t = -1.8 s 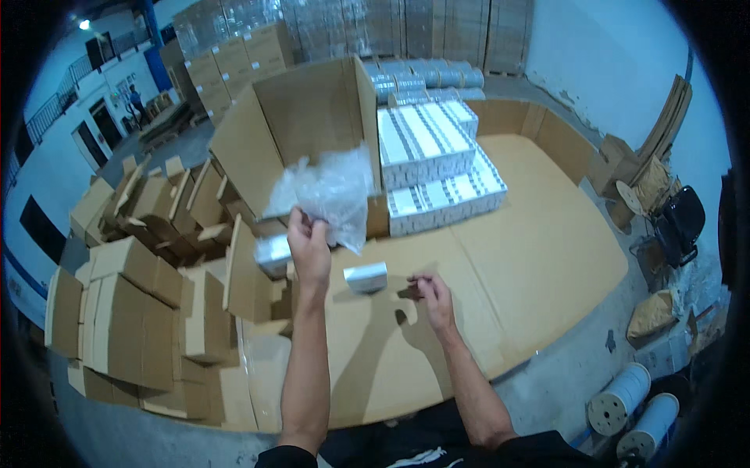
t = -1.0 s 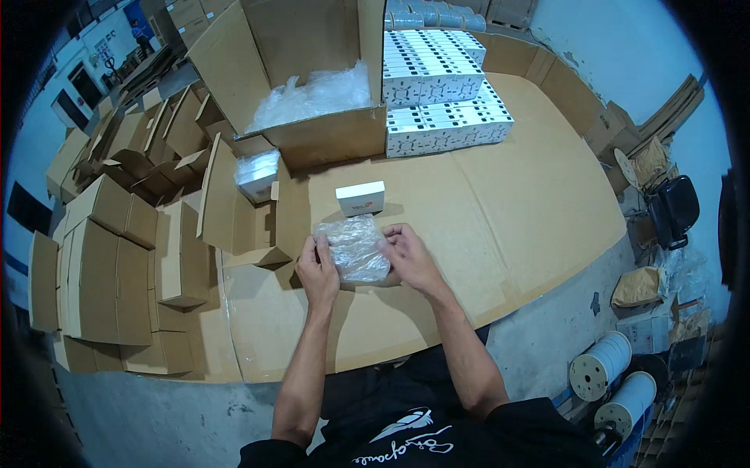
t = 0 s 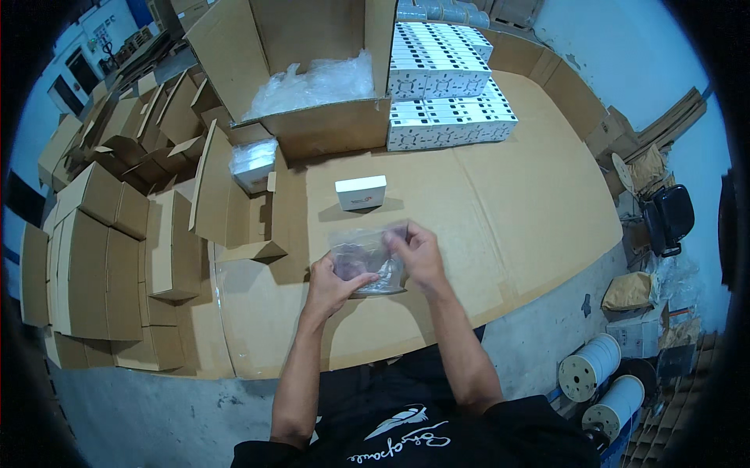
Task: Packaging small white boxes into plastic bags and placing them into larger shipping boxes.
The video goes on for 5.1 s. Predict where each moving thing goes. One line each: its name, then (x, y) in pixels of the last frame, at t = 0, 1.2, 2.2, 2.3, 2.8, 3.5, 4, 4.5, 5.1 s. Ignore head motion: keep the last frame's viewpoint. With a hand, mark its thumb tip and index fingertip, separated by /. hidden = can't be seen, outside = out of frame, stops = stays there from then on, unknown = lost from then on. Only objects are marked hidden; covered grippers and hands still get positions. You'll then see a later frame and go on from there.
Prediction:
clear plastic bag: (368, 259) (361, 254) (362, 246) (363, 243) (359, 240) (356, 243) (360, 243) (363, 250) (357, 240)
small white box with logo: (361, 193) (361, 193) (361, 193) (361, 193) (363, 193) (360, 182) (366, 204) (363, 237) (356, 233)
left hand: (375, 276)/(360, 255) (378, 273)/(352, 236) (376, 278)/(348, 231) (373, 276)/(347, 233) (371, 271)/(343, 229) (368, 269)/(342, 227) (370, 270)/(342, 230) (349, 244)/(338, 227) (334, 229)/(327, 215)
right hand: (387, 233)/(384, 232) (364, 265)/(340, 241) (375, 241)/(347, 212) (384, 193)/(371, 158) (385, 199)/(379, 173) (389, 190)/(397, 176) (391, 199)/(394, 185) (380, 212)/(378, 206) (377, 218)/(378, 214)

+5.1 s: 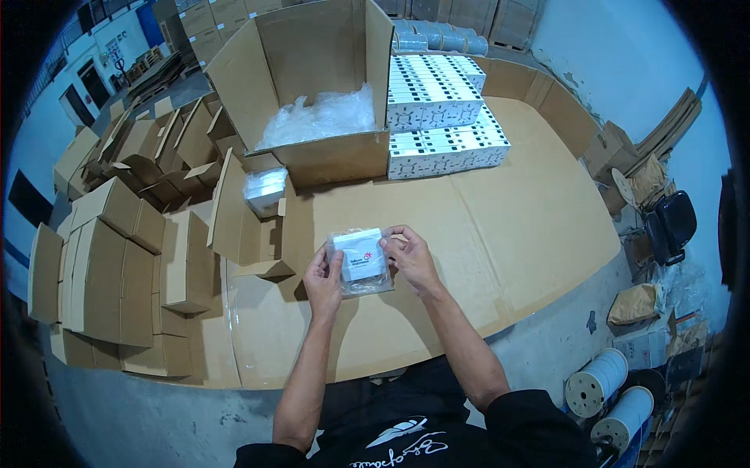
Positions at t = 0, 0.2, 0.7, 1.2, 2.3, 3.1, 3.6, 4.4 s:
clear plastic bag: (361, 262) (357, 260) (356, 244) (360, 241) (361, 251) (375, 249) (362, 253) (340, 171)
small white box with logo: (360, 255) (357, 254) (358, 250) (364, 244) (366, 252) (376, 250) (361, 253) (346, 171)
left hand: (339, 252)/(333, 239) (332, 248)/(328, 236) (319, 241)/(326, 228) (358, 249)/(348, 230) (346, 240)/(340, 245) (370, 262)/(374, 245) (366, 255)/(360, 236) (358, 295)/(350, 272)
right hand: (379, 241)/(380, 238) (382, 240)/(381, 236) (383, 237)/(383, 226) (373, 248)/(373, 222) (386, 246)/(386, 230) (385, 250)/(382, 237) (386, 252)/(379, 235) (370, 179)/(367, 165)

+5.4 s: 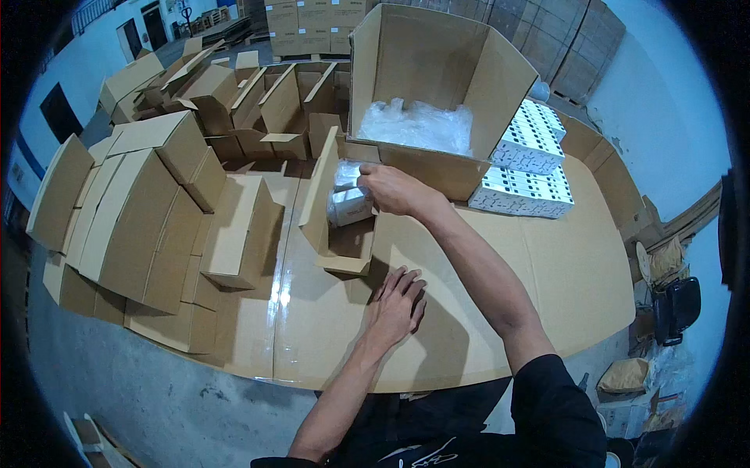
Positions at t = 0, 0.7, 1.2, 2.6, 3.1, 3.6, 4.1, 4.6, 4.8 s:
small white box with logo: hidden hidden hidden (552, 137) (553, 145) (590, 185) (455, 228) (449, 218) (447, 220)
left hand: (422, 302)/(422, 283) (419, 303)/(420, 285) (413, 302)/(414, 284) (407, 301)/(412, 286) (405, 297)/(408, 284) (423, 255)/(427, 236) (418, 225)/(422, 221) (427, 231)/(420, 217) (425, 234)/(418, 215)
right hand: (374, 196)/(368, 189) (365, 199)/(368, 191) (358, 197)/(363, 189) (550, 148)/(554, 129) (554, 149)/(557, 137) (583, 190)/(590, 183) (459, 235)/(465, 222) (453, 239)/(454, 221) (454, 239)/(469, 213)

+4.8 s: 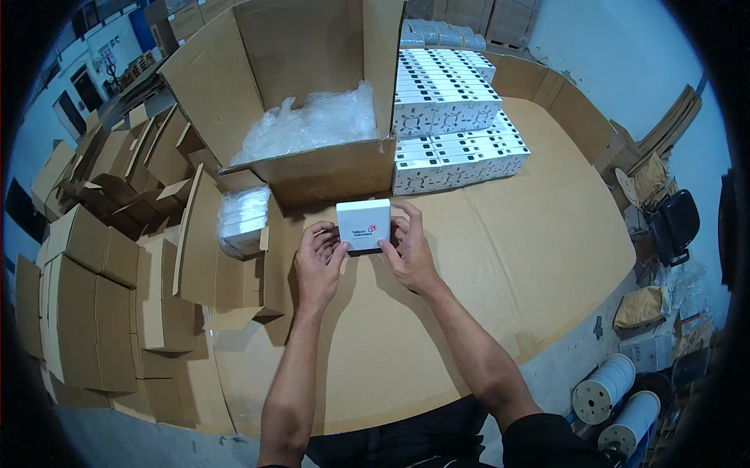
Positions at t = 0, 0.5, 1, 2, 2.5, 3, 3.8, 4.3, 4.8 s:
clear plastic bag: hidden hidden hidden (283, 109) (281, 95) (306, 93) (362, 273) (361, 284) (377, 289)
left hand: (346, 245)/(333, 226) (343, 252)/(333, 230) (349, 251)/(331, 224) (285, 94)/(273, 99) (270, 98)/(263, 99) (299, 117)/(295, 95) (351, 275)/(352, 274) (325, 269)/(325, 266) (335, 268)/(338, 271)
right hand: (384, 241)/(391, 205) (384, 244)/(390, 199) (384, 251)/(389, 201) (395, 254)/(392, 233) (395, 254)/(393, 232) (400, 247)/(398, 234) (380, 275)/(384, 273) (378, 279)/(381, 267) (389, 258)/(390, 256)

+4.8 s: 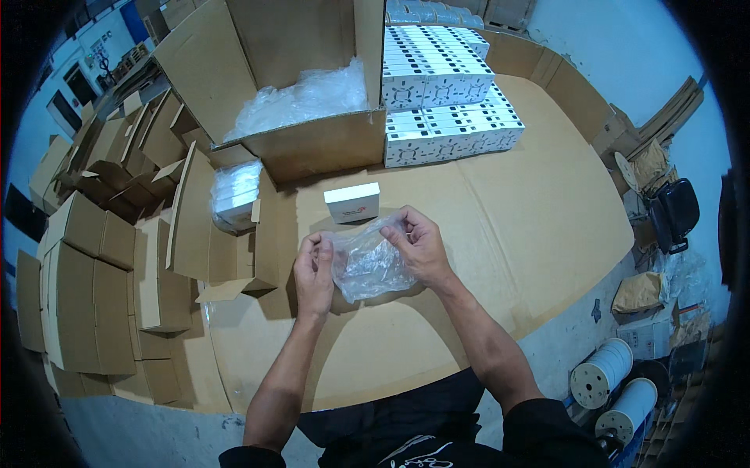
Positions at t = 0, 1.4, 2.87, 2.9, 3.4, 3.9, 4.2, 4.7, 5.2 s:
clear plastic bag: (370, 260) (334, 245) (363, 250) (363, 250) (361, 252) (357, 258) (363, 255) (365, 252) (350, 244)
left hand: (328, 238)/(331, 242) (300, 239)/(306, 247) (367, 273)/(353, 252) (368, 273)/(354, 252) (372, 274)/(357, 249) (374, 282)/(356, 253) (377, 287)/(358, 246) (367, 285)/(352, 248) (355, 278)/(335, 236)
right hand: (381, 228)/(383, 226) (373, 262)/(373, 244) (408, 210)/(405, 213) (416, 206)/(413, 207) (381, 234)/(381, 227) (373, 256)/(373, 244) (374, 268)/(357, 251) (382, 224)/(367, 190) (372, 208)/(370, 170)

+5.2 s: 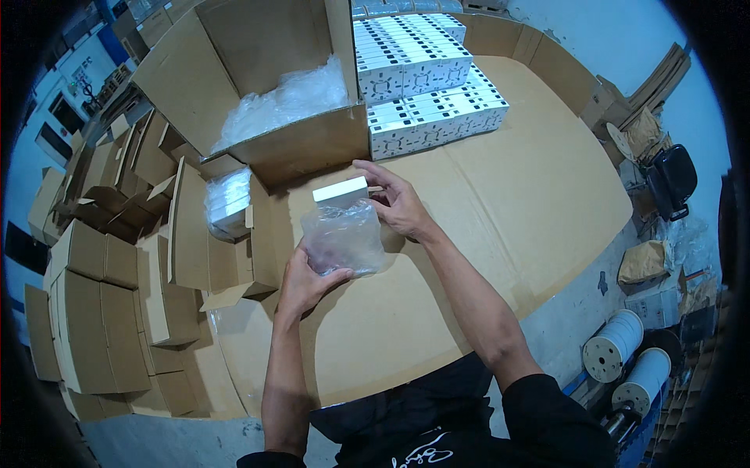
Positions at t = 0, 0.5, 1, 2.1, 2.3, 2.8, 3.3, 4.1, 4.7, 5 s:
small white box with logo: (341, 194) (363, 163) (348, 176) (350, 224) (348, 234) (332, 225) (333, 235) (343, 233) stops
clear plastic bag: (345, 240) (343, 237) (343, 238) (354, 247) (355, 250) (338, 235) (327, 225) (339, 229) (335, 224) (333, 225)
left hand: (353, 272)/(329, 233) (350, 270)/(328, 232) (349, 268)/(326, 231) (340, 247)/(332, 232) (334, 239)/(332, 231) (314, 231)/(310, 220) (291, 226)/(301, 213) (323, 227)/(325, 221) (315, 223)/(309, 229) (310, 222)/(303, 232)
right hand: (362, 202)/(356, 164) (379, 178)/(389, 160) (378, 179)/(384, 171) (369, 202)/(371, 197) (362, 208)/(362, 204) (349, 218)/(339, 211) (341, 214)/(333, 206) (353, 220)/(345, 215) (355, 206)/(357, 201) (360, 218)/(348, 210)

